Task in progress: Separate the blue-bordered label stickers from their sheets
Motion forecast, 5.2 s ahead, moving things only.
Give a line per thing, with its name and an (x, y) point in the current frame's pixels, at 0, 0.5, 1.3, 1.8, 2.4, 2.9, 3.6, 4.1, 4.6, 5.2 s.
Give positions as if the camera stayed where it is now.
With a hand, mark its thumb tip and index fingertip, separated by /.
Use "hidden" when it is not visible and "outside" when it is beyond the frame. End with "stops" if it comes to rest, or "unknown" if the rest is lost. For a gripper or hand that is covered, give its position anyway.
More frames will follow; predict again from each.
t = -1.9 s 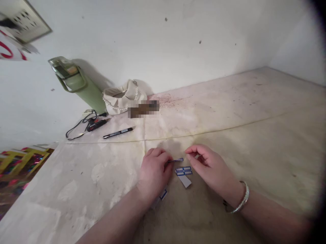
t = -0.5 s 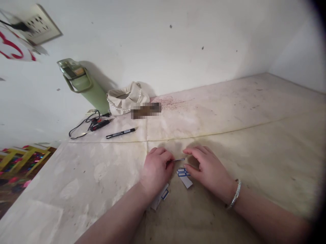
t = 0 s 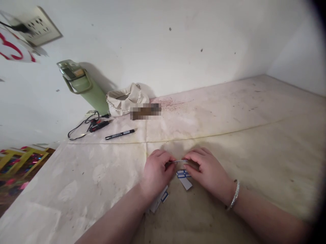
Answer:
stack of blue-bordered label sheets: (178, 161) (176, 156) (172, 152) (175, 156) (178, 159) stops
small blue-bordered label sheet: (186, 183) (186, 183) (184, 163) (182, 162) (184, 162) (185, 162) (183, 164) (183, 162) (185, 160) hidden
left hand: (171, 165)/(175, 165) (173, 159)/(175, 162) (171, 155)/(171, 160) (173, 159)/(175, 162) (177, 163)/(179, 166) (180, 165)/(180, 168) (180, 165)/(184, 168) (179, 163)/(187, 168) (182, 165)/(186, 169) (180, 163)/(183, 166)
right hand: (186, 164)/(184, 163) (186, 162)/(185, 164) (186, 164)/(189, 169) (187, 163)/(186, 168) (185, 164)/(183, 167) (186, 162)/(186, 166) (185, 162)/(188, 167) (185, 160)/(190, 167) (185, 162)/(188, 165) (186, 158)/(186, 168)

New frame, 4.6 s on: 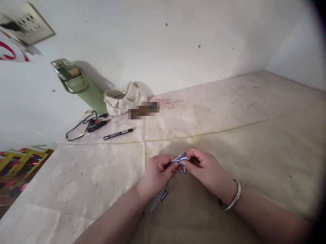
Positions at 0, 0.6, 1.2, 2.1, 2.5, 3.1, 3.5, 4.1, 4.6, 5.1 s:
stack of blue-bordered label sheets: (179, 158) (178, 158) (173, 151) (174, 151) stops
small blue-bordered label sheet: (182, 169) (182, 169) (182, 165) (188, 155) (190, 152) (191, 154) (191, 154) (195, 154) (193, 156) (189, 154)
left hand: (180, 163)/(184, 168) (179, 161)/(182, 164) (172, 155)/(174, 156) (172, 155)/(174, 157) stops
right hand: (183, 161)/(186, 163) (184, 157)/(185, 167) (187, 170)/(183, 162) (187, 158)/(181, 155) (188, 154)/(182, 147) (186, 153)/(183, 151) (189, 149)/(185, 149) (192, 147)/(187, 150) (191, 147)/(185, 151) (186, 153)/(184, 149)

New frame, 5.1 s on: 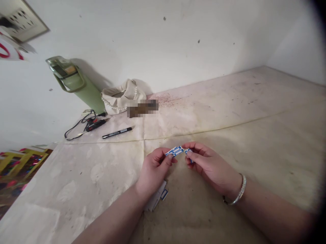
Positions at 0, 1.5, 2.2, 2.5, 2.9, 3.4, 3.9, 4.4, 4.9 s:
stack of blue-bordered label sheets: (174, 151) (174, 151) (173, 150) (176, 154) (177, 156) (178, 155) (179, 156) stops
small blue-bordered label sheet: (188, 152) (190, 150) (186, 160) (181, 164) (182, 160) stops
left hand: (172, 155)/(175, 157) (173, 155)/(175, 157) (172, 154)/(174, 156) (175, 157)/(178, 158) (177, 160)/(179, 163) stops
right hand: (186, 151)/(183, 148) (187, 151)/(188, 154) (186, 157)/(189, 162) (181, 163)/(179, 166) (184, 155)/(183, 158) stops

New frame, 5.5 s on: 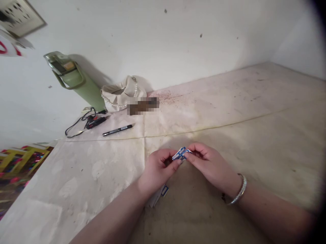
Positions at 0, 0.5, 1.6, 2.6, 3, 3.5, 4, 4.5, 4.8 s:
right hand: (184, 153)/(183, 156) (183, 154)/(183, 157) (183, 164)/(176, 154) (185, 158)/(181, 160) (184, 161)/(181, 161) (184, 159)/(182, 161) stops

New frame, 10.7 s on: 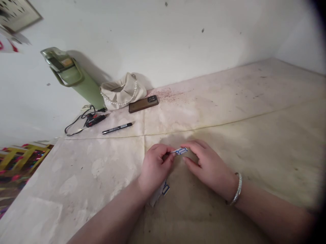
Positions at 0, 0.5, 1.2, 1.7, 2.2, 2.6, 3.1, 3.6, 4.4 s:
stack of blue-bordered label sheets: (179, 151) (172, 144) (170, 143) (175, 147) (178, 151) (178, 150) (177, 153) (179, 154) (181, 157)
small blue-bordered label sheet: (161, 189) (161, 189) (159, 185) (176, 156) (181, 153) (181, 152) (179, 152) (180, 154) hidden
left hand: (173, 154)/(176, 154) (168, 147)/(169, 148) (166, 146)/(168, 146) (170, 150)/(172, 151) (172, 154)/(176, 153) (174, 154)/(177, 155) (180, 158)/(184, 155) (178, 158)/(183, 157) (173, 157)/(177, 156)
right hand: (186, 157)/(179, 150) (175, 179)/(170, 176) (165, 180)/(167, 185) (185, 156)/(179, 156) (186, 152)/(185, 155) (186, 151)/(185, 154) (185, 152)/(186, 157) (183, 155)/(186, 159) (182, 160)/(180, 158)

